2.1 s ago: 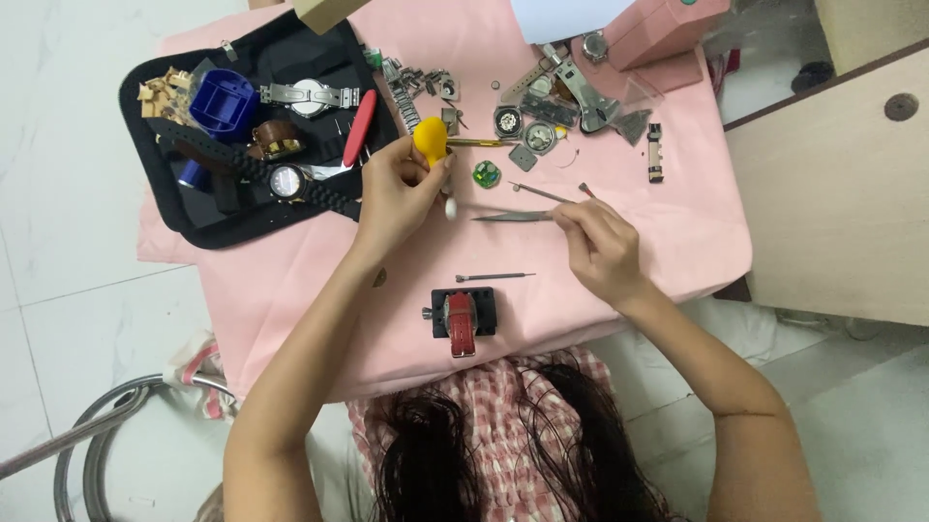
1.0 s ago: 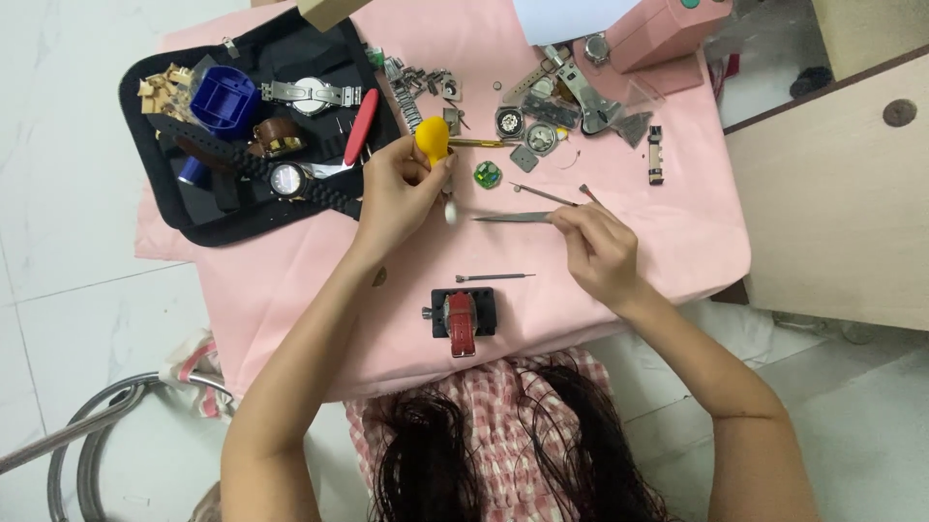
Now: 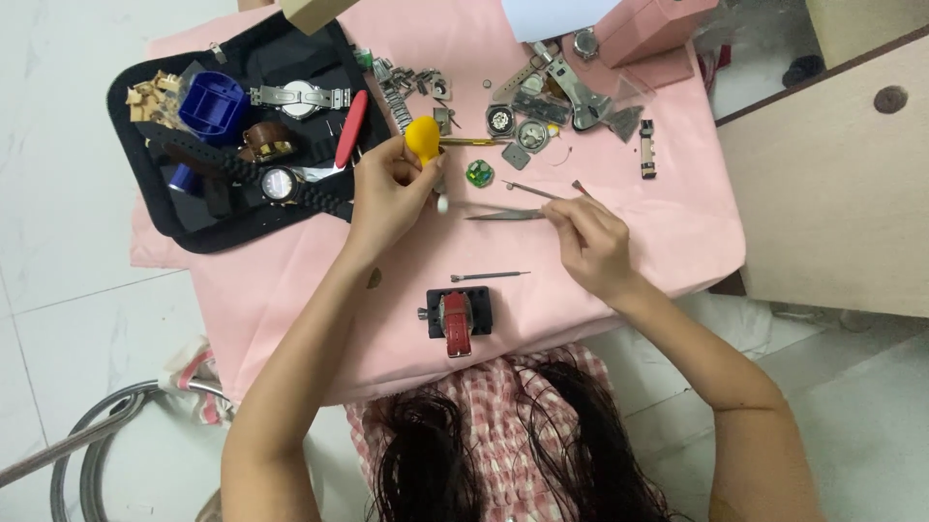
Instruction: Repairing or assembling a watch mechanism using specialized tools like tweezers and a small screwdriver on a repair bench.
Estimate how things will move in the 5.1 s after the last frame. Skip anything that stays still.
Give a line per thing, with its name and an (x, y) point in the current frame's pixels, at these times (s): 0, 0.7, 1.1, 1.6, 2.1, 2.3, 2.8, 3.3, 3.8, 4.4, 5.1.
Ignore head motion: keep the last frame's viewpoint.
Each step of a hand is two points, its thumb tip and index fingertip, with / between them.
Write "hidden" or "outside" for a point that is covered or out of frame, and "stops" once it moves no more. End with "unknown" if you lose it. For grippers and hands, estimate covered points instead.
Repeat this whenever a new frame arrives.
small watchmaker's hammer with white tip: (505, 207) (506, 217) (511, 204) (510, 217) (506, 208) (507, 208) (505, 207) (504, 211) (505, 210) (504, 226) (509, 202)

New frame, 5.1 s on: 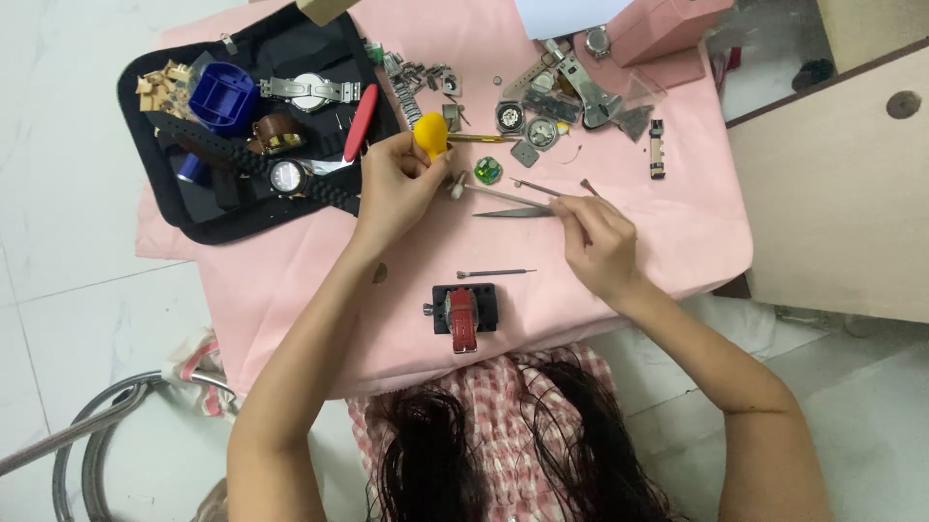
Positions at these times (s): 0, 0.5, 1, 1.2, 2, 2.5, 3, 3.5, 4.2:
yellow-handled watch tool: (431, 139) (417, 161) (415, 161) (403, 182) (391, 207) (386, 211) (391, 209) (410, 206) (464, 201)
small watchmaker's hammer with white tip: (517, 199) (523, 228) (505, 232) (513, 232) (499, 240) (494, 244) (504, 235) (523, 248) (492, 242)
left hand: (444, 156)/(432, 164) (426, 175)/(419, 182) (431, 182)/(405, 157) (422, 194)/(398, 152) (410, 213)/(378, 179) (411, 212)/(384, 186) (411, 214)/(371, 177) (430, 224)/(395, 187) (445, 228)/(417, 200)
right hand: (559, 203)/(552, 211) (548, 243)/(547, 242) (534, 243)/(533, 245) (540, 243)/(540, 243) (532, 247)/(530, 245) (527, 250)/(523, 251) (538, 245)/(537, 246) (522, 244)/(529, 227) (452, 204)/(460, 188)

